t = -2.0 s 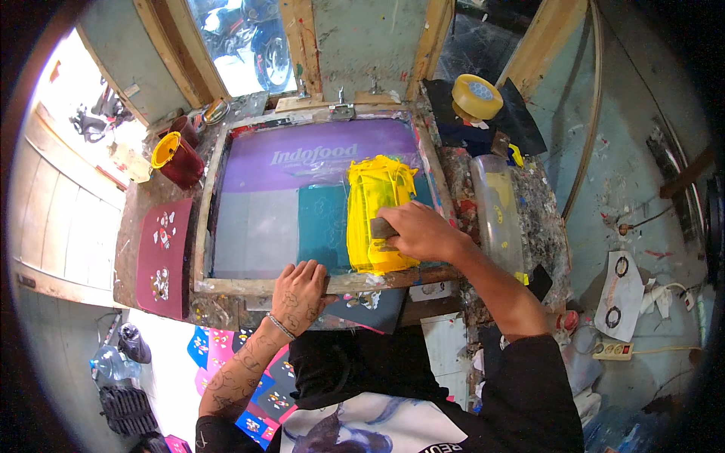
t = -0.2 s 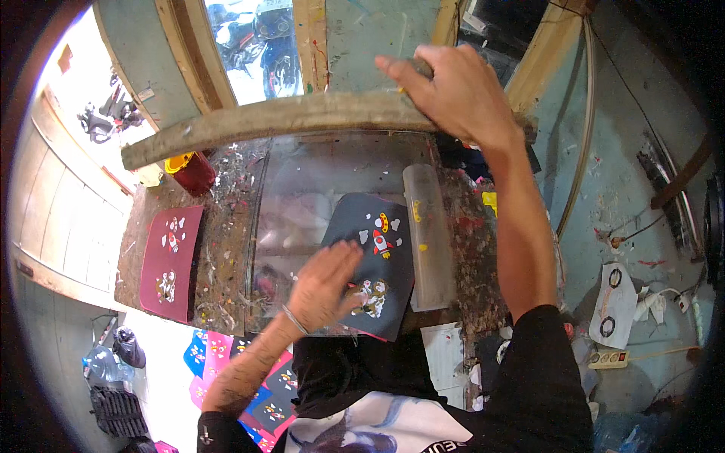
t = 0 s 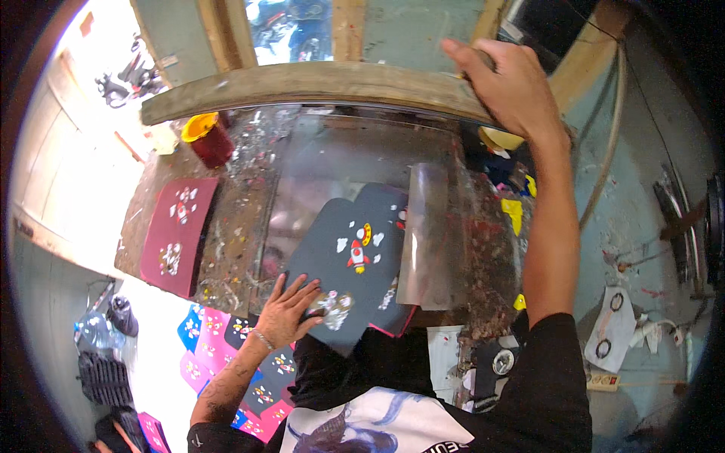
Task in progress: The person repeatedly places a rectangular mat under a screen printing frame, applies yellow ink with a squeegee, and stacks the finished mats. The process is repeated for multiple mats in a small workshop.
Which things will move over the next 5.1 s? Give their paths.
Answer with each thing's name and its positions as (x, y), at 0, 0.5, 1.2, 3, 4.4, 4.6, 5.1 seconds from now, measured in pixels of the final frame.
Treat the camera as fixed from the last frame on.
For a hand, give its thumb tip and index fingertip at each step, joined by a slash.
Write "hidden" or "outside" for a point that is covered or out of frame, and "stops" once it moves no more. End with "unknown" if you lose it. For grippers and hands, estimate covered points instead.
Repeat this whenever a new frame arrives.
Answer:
wooden screen printing frame: (334, 93) (328, 99) (392, 64) (437, 40) (413, 74) (408, 72) (388, 68)
dark gray printed mat: (338, 272) (283, 294) (231, 380) (195, 340) hidden hidden hidden
pink printed mat: hidden (328, 251) (279, 286) (279, 286) (383, 259) stops
left hand: (320, 319)/(317, 289) (274, 328)/(276, 337) (234, 403)/(239, 403) (268, 351)/(270, 353) (349, 286)/(350, 243) (346, 283)/(347, 238) (343, 281)/(346, 233)
right hand: (442, 50)/(480, 71) (466, 54)/(486, 67) (512, 34)/(507, 29) (583, 35)/(572, 29) (456, 16)/(487, 50) (455, 10)/(492, 46) (452, 7)/(502, 46)

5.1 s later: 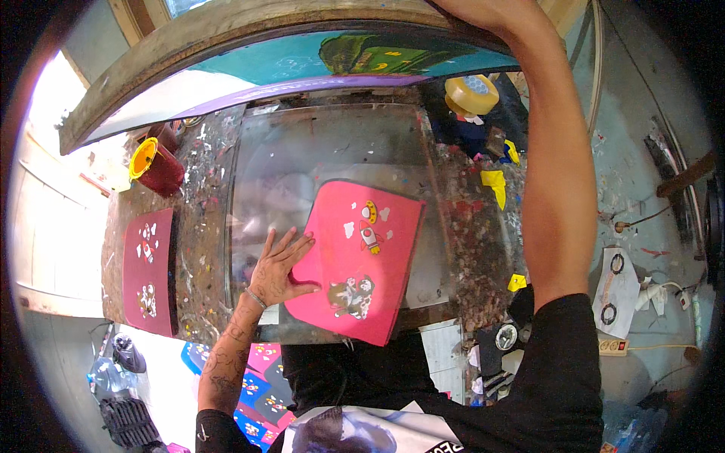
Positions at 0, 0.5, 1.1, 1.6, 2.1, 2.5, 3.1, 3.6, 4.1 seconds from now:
wooden screen printing frame: (294, 54) (287, 57) (288, 63) (285, 64) (306, 173) (312, 202) (309, 204) (311, 206) (293, 162)
small squeegee: hidden hidden hidden hidden (398, 202) (375, 233) (365, 176) (374, 258) (402, 151)
pink printed mat: (358, 262) (357, 261) (357, 261) (357, 261) (361, 321) stops
right hand: outside outside outside outside (361, 225)/(408, 187) (384, 244)/(383, 229) (372, 176)/(367, 172) (378, 259)/(377, 255) (360, 181)/(417, 150)

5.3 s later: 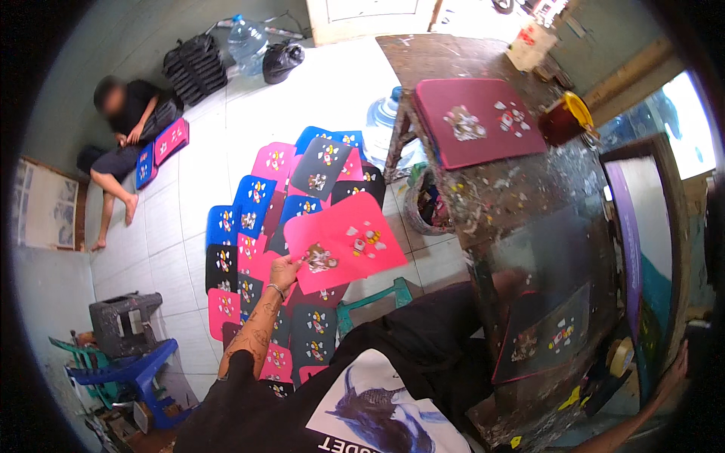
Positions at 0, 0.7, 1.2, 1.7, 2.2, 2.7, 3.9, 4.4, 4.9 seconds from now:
wooden screen printing frame: (646, 260) (662, 260) (647, 275) (672, 293) (673, 300) (673, 299) (670, 293) (643, 320) (577, 288)
small squeegee: hidden hidden hidden hidden hidden hidden hidden (652, 355) (561, 338)
pink printed mat: (343, 242) (305, 201) (311, 191) stops
dark gray printed mat: (544, 335) (544, 335) (544, 335) (540, 333) (540, 333) (540, 333) (553, 338) (589, 387) (589, 387)
left hand: (300, 258)/(303, 253) (295, 226)/(294, 227) (398, 254)/(400, 241) (500, 299)/(537, 284) unknown

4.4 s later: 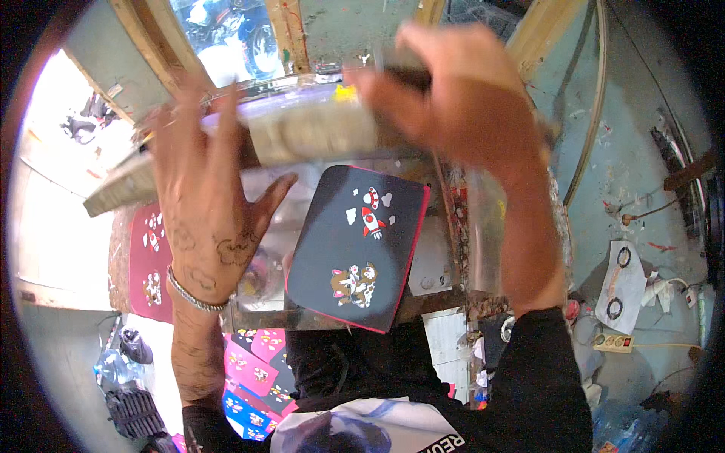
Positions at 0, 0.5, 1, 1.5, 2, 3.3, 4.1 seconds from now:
wooden screen printing frame: (312, 125) (310, 191) (313, 191) (314, 194) (313, 170) (347, 27) (360, 21)
small squeegee: (406, 77) (374, 219) (371, 181) (373, 202) (396, 218) hidden hidden
dark gray printed mat: (359, 246) (359, 246) (359, 246) (359, 246) (359, 246) (263, 366) (277, 384)
left hand: (302, 225)/(300, 159) (326, 298)/(314, 278) (333, 300)/(317, 281) (333, 301)/(319, 284) (309, 262)/(284, 230) (266, 405)/(264, 401) (307, 410)/(309, 417)
right hand: (349, 101)/(414, 84) (381, 235)/(384, 221) (378, 183)/(374, 180) (378, 209)/(375, 202) (362, 246)/(404, 200) outside outside

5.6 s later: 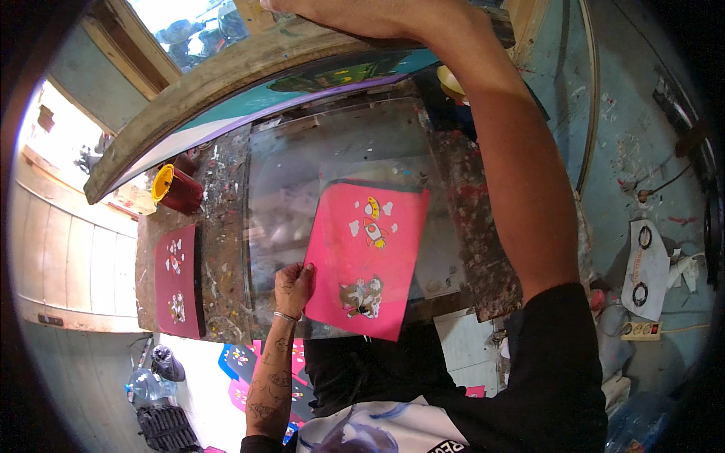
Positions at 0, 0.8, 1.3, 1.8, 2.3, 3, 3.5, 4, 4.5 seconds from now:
wooden screen printing frame: (289, 79) (274, 90) (280, 93) (258, 91) (252, 93) stops
left hand: (310, 265)/(313, 279) (314, 268)/(316, 280) (314, 270)/(303, 258) (324, 301)/(318, 252) (325, 300)/(319, 252) unknown
right hand: (275, 2)/(349, 7) outside/(365, 16) (290, 1)/(365, 19) outside outside outside/(355, 4) outside/(358, 2) outside/(363, 3) outside/(360, 7)

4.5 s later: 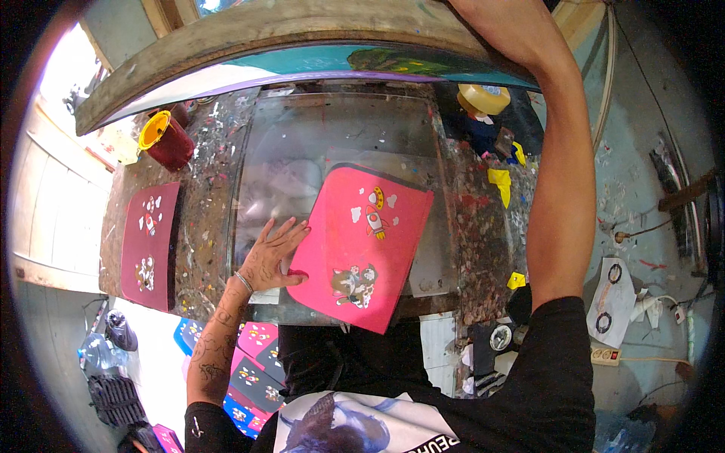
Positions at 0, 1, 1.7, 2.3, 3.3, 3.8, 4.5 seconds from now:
wooden screen printing frame: (317, 51) (315, 51) (321, 57) (322, 183) (322, 190) (317, 172) (257, 76)
small squeegee: hidden hidden outside (385, 219) (376, 189) (390, 236) (452, 3)
pink printed mat: (362, 247) hidden (361, 307) (361, 307) (361, 307) (361, 307) (282, 284)
clear plastic alignment sheet: (390, 228) (390, 228) (470, 221) (485, 205) stops
right hand: outside/(462, 9) outside/(458, 9) outside/(452, 20) (392, 236)/(392, 219) (381, 192)/(377, 186) (376, 261)/(404, 233) outside/(446, 13)

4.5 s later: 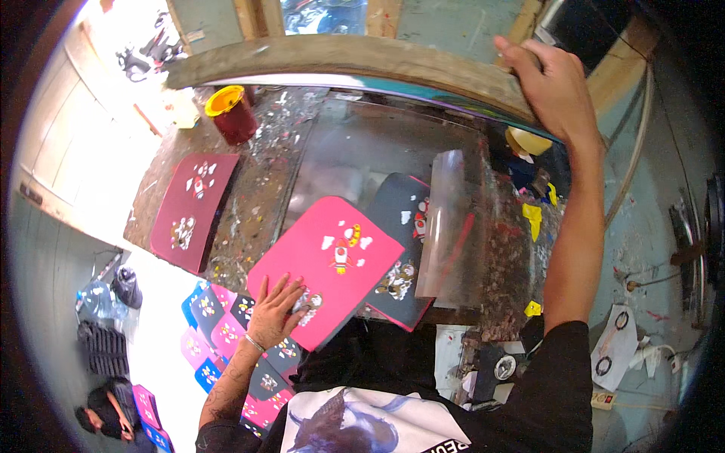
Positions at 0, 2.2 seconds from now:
wooden screen printing frame: (362, 77) (442, 39)
pink printed mat: (325, 270) (244, 379)
left hand: (307, 313)/(306, 288) (250, 403)/(253, 403)
right hand: (498, 45)/(520, 64) (571, 36)/(562, 29)

